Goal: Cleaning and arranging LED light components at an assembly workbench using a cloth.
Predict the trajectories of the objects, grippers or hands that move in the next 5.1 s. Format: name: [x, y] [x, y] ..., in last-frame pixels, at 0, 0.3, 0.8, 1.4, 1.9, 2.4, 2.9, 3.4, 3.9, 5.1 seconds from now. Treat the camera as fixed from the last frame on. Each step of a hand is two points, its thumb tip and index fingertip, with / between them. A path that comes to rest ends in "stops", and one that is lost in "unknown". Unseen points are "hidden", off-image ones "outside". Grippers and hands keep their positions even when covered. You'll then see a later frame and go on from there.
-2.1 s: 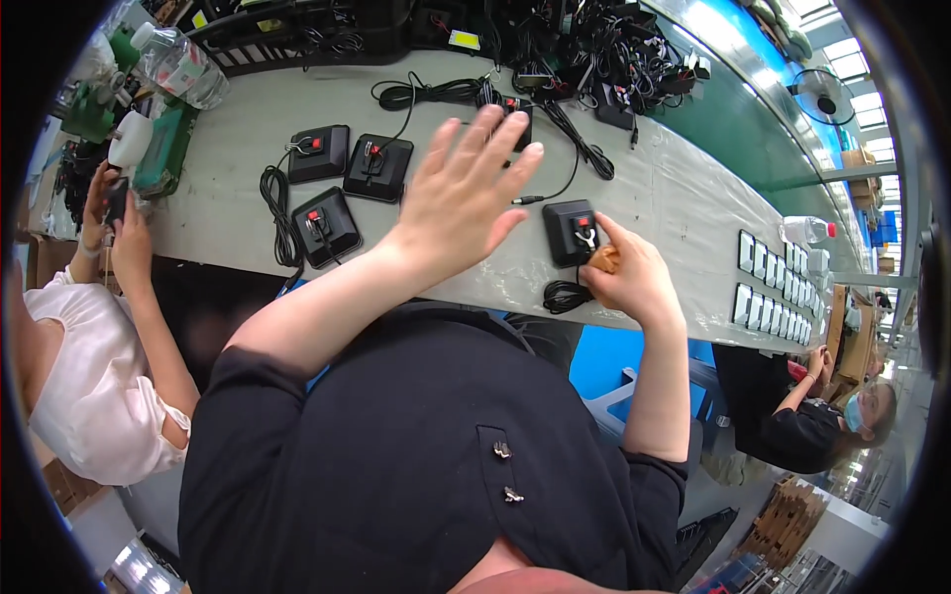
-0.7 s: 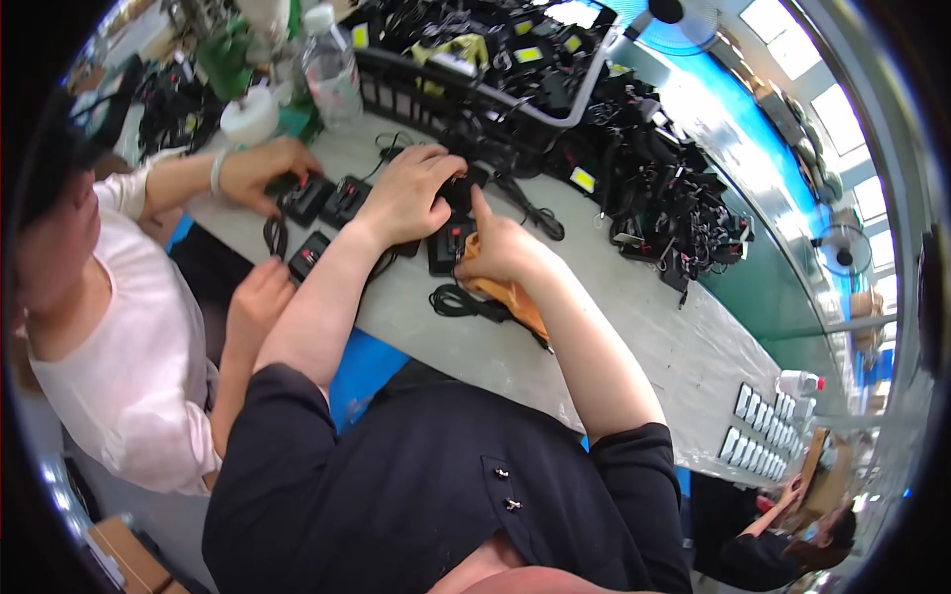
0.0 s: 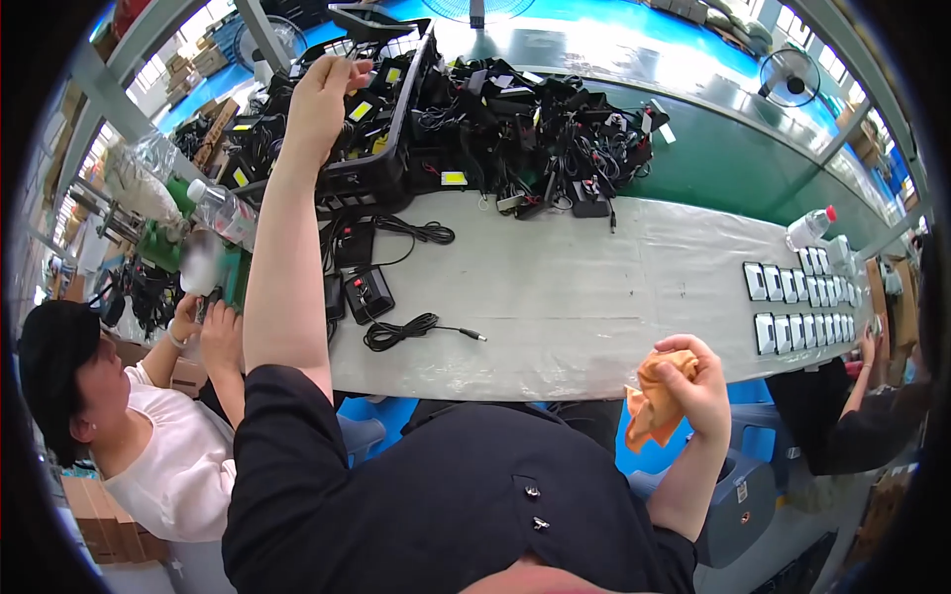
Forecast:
orange cloth: [657, 398] [664, 341] [556, 341] [548, 324] [621, 380] [656, 461] [661, 475] [656, 474] [726, 447] [668, 397]
black LED lamp housing with cable: [354, 71] [562, 160] [592, 271] [551, 283] [599, 292] [713, 252] [734, 276] [720, 284] [671, 285] [618, 299]
silver reflector cover with black rim: [765, 333] [765, 333] [765, 333] [765, 333] [765, 333] [765, 333] [765, 333] [765, 333] [765, 333] [612, 308]
left hand: [345, 64]/[358, 77] [511, 152]/[529, 148] [549, 274]/[570, 232] [524, 344]/[562, 222] [568, 339]/[588, 246] [685, 271]/[709, 205] [720, 285]/[718, 249] [709, 290]/[714, 258] [649, 298]/[659, 266] [579, 321]/[624, 257]
right hand: [658, 361]/[658, 344] [694, 302]/[698, 286] [573, 297]/[585, 280] [555, 318]/[551, 302] [624, 352]/[634, 339] [679, 441]/[685, 437] [675, 461]/[681, 458] [670, 459]/[675, 454] [733, 432]/[735, 425] [596, 342]/[614, 301]

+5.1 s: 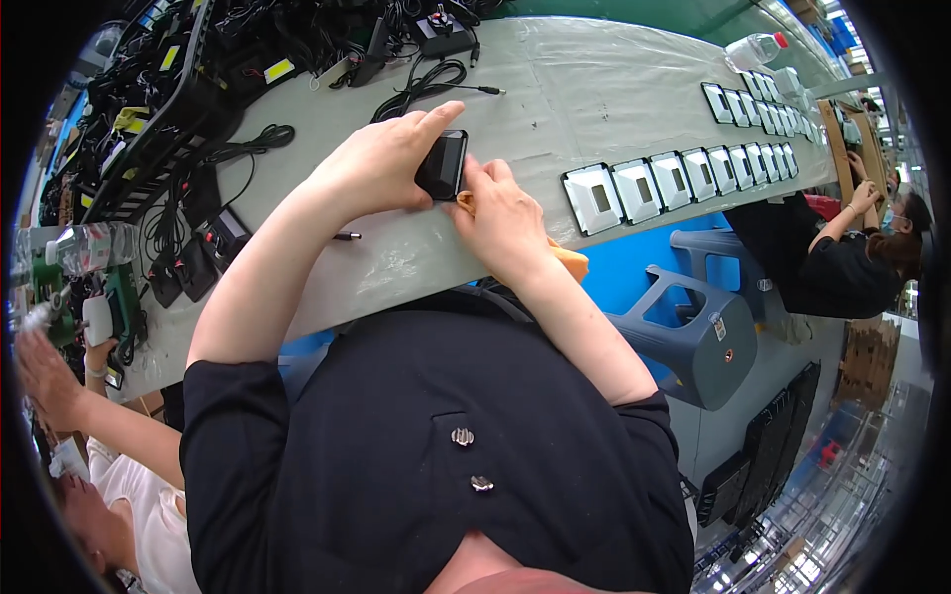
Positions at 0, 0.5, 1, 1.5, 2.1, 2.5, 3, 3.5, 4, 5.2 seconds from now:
orange cloth: [562, 258] [556, 257] [494, 234] [525, 287] [515, 285] [537, 286] [508, 246] [385, 216] [369, 226] [649, 330]
black LED lamp housing with cable: [443, 163] [439, 166] [446, 165] [405, 178] [273, 213] [253, 213] stops
black LED lamp housing with cable: hidden hidden hidden hidden hidden [146, 126] [177, 23] [367, 93] [366, 117] [406, 127]
silver reflector cover with black rim: [462, 166] [448, 197] hidden hidden hidden hidden hidden hidden hidden hidden
left hand: [419, 194]/[458, 105] [426, 185]/[439, 139] [431, 195]/[446, 140] [386, 203]/[389, 160] [264, 224]/[268, 167] [145, 143]/[134, 127] [101, 87]/[175, 7] [273, 164]/[315, 49] [277, 189]/[311, 84] [434, 170]/[426, 85]
right hand: [452, 211]/[468, 157] [456, 206]/[468, 161] [462, 201]/[479, 164] [505, 255]/[506, 219] [493, 265]/[489, 231] [518, 263]/[519, 231] [515, 221]/[526, 185] [401, 160]/[367, 142] [399, 213]/[358, 198] [671, 316]/[680, 311]

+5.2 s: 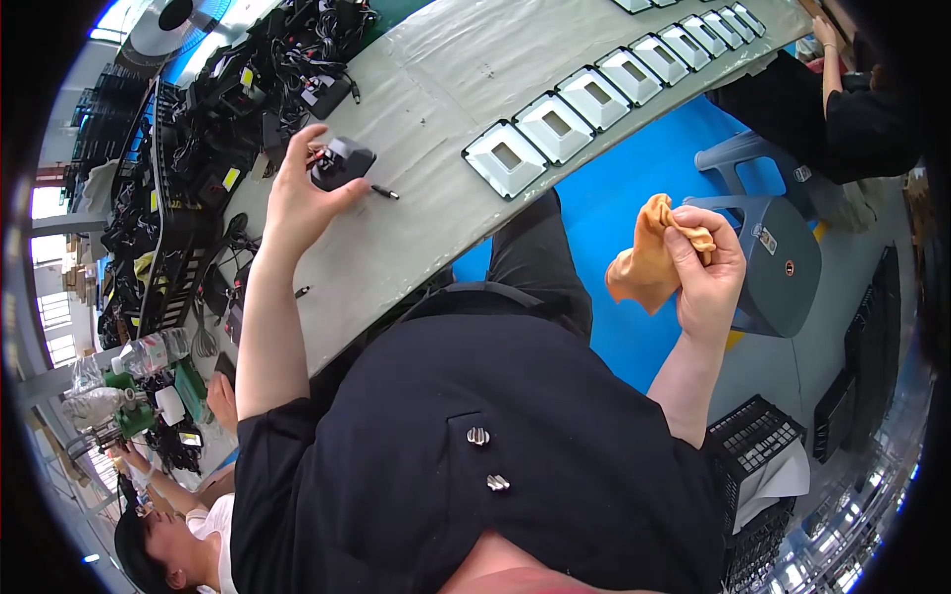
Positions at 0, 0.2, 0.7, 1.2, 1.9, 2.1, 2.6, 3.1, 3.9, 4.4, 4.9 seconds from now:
orange cloth: [651, 255] [651, 255] [555, 260] [533, 255] [528, 244] [530, 254] [529, 265] [493, 267] [540, 247] [495, 253] [304, 238]
black LED lamp housing with cable: [342, 163] [457, 149] [492, 159] [196, 158] [473, 181] [478, 181] [458, 188] [302, 279] stops
black LED lamp housing with cable: hidden hidden hidden hidden hidden hidden hidden hidden [165, 177] [82, 153] [267, 148]
silver reflector cover with black rim: [505, 157] [505, 157] [539, 176] [485, 172] [486, 185] hidden hidden hidden hidden hidden hidden
left hand: [368, 189]/[327, 123] [474, 185]/[427, 90] [502, 193]/[465, 109] [214, 161]/[170, 155] [483, 217]/[453, 144] [488, 213]/[459, 152] [466, 223]/[442, 171] [315, 286]/[263, 237] [150, 179]/[151, 182] [84, 171]/[73, 145] [308, 213]/[229, 96]
right hand: [671, 229]/[679, 218] [673, 228]/[678, 218] [540, 188]/[537, 210] [512, 190]/[514, 213] [504, 218]/[512, 169] [499, 225]/[507, 176] [496, 241]/[503, 184] [462, 243]/[449, 197] [517, 209]/[520, 171] [481, 225]/[470, 171] [306, 179]/[268, 174]

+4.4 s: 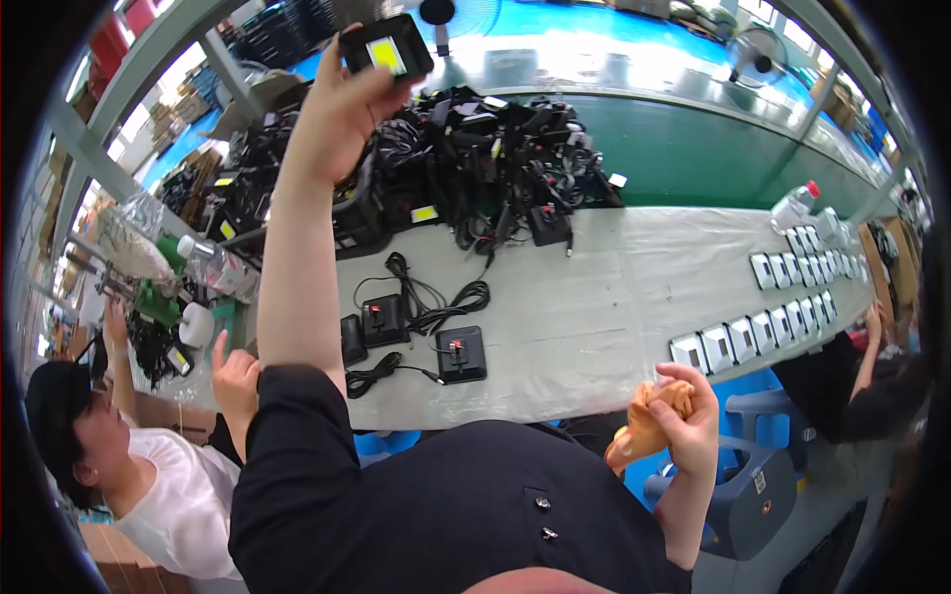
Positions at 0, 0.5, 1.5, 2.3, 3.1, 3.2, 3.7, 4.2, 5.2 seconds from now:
orange cloth: [648, 423] [608, 364] [616, 386] [681, 445] [661, 424] [668, 421] [682, 402] [643, 392] [465, 369]
black LED lamp housing with cable: [386, 53] [618, 288] [589, 387] [699, 347] [674, 362] [672, 353] [670, 347] [606, 355] [390, 340]
black LED lamp housing with cable: hidden [441, 267] [441, 267] [441, 267] [441, 267] [441, 267] [441, 267] [441, 267] [350, 228]
left hand: [383, 75]/[376, 31] [591, 340]/[625, 230] [585, 375]/[601, 343] [687, 364]/[701, 312] [663, 381]/[696, 328] [661, 382]/[690, 317] [650, 372]/[671, 315] [521, 305]/[544, 240] [368, 270]/[307, 200]
right hand: [650, 403]/[659, 366] [628, 329]/[625, 313] [616, 372]/[612, 352] [689, 410]/[702, 395] [663, 389]/[677, 366] [671, 378]/[680, 362] [672, 369]/[687, 337] [625, 377]/[629, 334] [436, 347]/[431, 312]

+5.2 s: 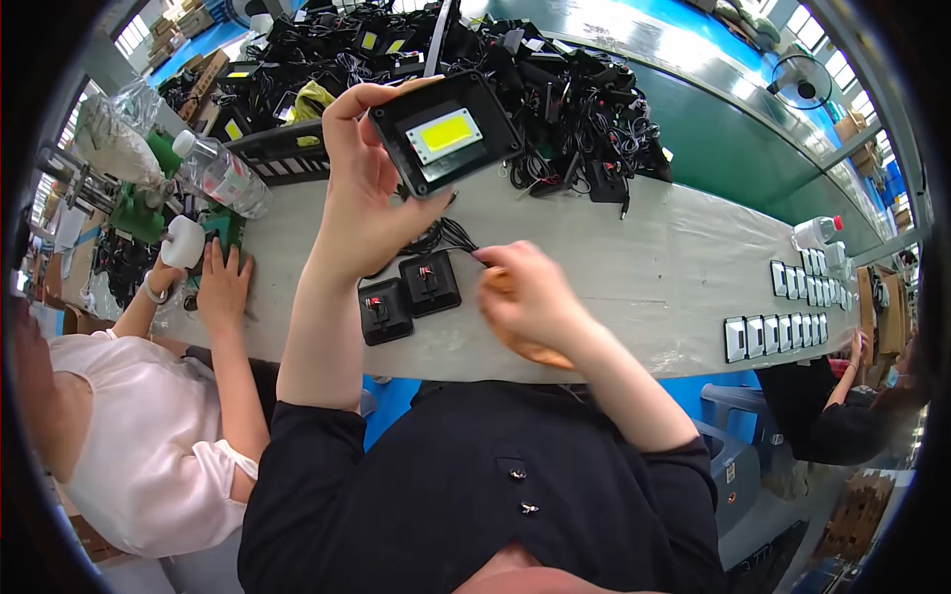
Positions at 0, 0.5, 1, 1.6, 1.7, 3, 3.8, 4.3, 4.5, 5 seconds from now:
orange cloth: [516, 319] [673, 321] [708, 367] [719, 444] [719, 441] [692, 381] [579, 341] [518, 326] [577, 333] [671, 394]
black LED lamp housing with cable: [446, 134] [690, 259] [695, 288] [670, 277] [675, 278] [722, 331] [524, 244] [398, 235] stops
left hand: [454, 187]/[398, 87] [678, 308]/[684, 242] [690, 318]/[699, 252] [647, 284]/[675, 263] [655, 286]/[677, 261] [708, 350]/[723, 318] [516, 271]/[523, 219] [402, 255]/[399, 195] [405, 97]/[393, 56] [353, 35]/[360, 24]
right hand: [487, 291]/[486, 251] [701, 285]/[709, 273] [739, 343]/[746, 333] [740, 438]/[747, 432] [737, 432]/[746, 421] [701, 361]/[723, 342] [532, 289]/[551, 239] [459, 274]/[470, 227] [556, 288]/[551, 258] [685, 357]/[683, 331]

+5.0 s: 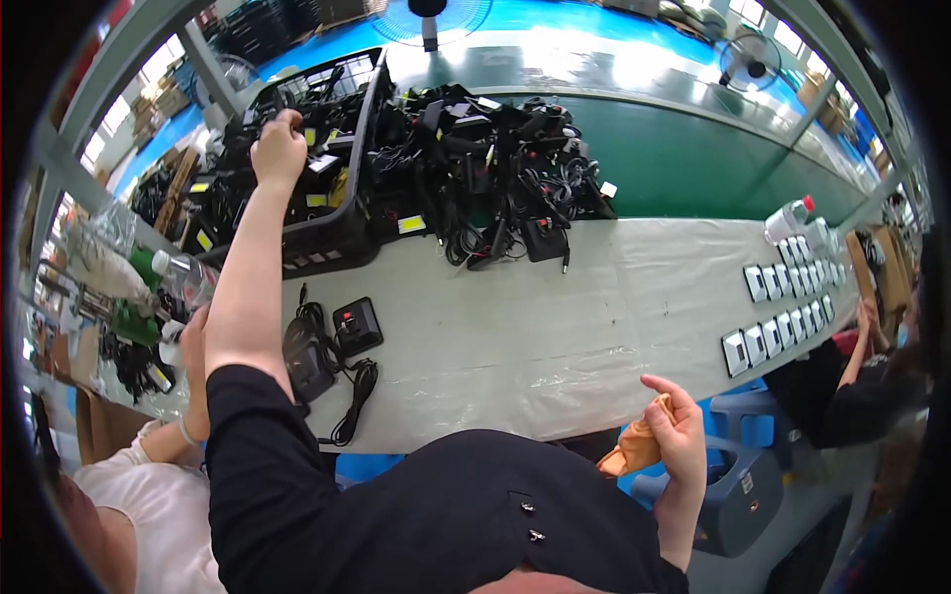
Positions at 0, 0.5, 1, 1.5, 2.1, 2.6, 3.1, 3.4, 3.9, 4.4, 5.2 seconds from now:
orange cloth: [636, 443] [655, 452] [668, 455] [632, 367] [666, 420] [686, 479] [691, 449] [684, 414] [678, 439] [648, 413] [586, 429]
black LED lamp housing with cable: [285, 125] [609, 312] [604, 349] [622, 348] [637, 314] [627, 325] [709, 318] [732, 336] [715, 346] [621, 343] [563, 365]
silver reflector cover with black rim: [736, 352] [736, 352] [736, 352] [736, 352] [736, 352] [736, 352] [736, 352] [738, 364] [701, 358] [651, 350] [581, 366]
left hand: [294, 133]/[298, 120] [580, 243]/[589, 227] [600, 368]/[608, 322] [622, 336]/[649, 326] [653, 314]/[637, 292] [603, 333]/[650, 311] [715, 343]/[705, 291] [735, 359]/[731, 309] [709, 366]/[705, 323] [619, 370]/[611, 321] [549, 394]/[563, 342]
right hand: [646, 405]/[643, 378] [666, 420]/[659, 391] [676, 446]/[684, 421] [628, 381]/[640, 364] [679, 400]/[686, 393] [699, 462]/[703, 459] [703, 412]/[730, 387] [689, 392]/[721, 366] [685, 415]/[703, 393] [634, 388]/[645, 352] [569, 408]/[586, 365]

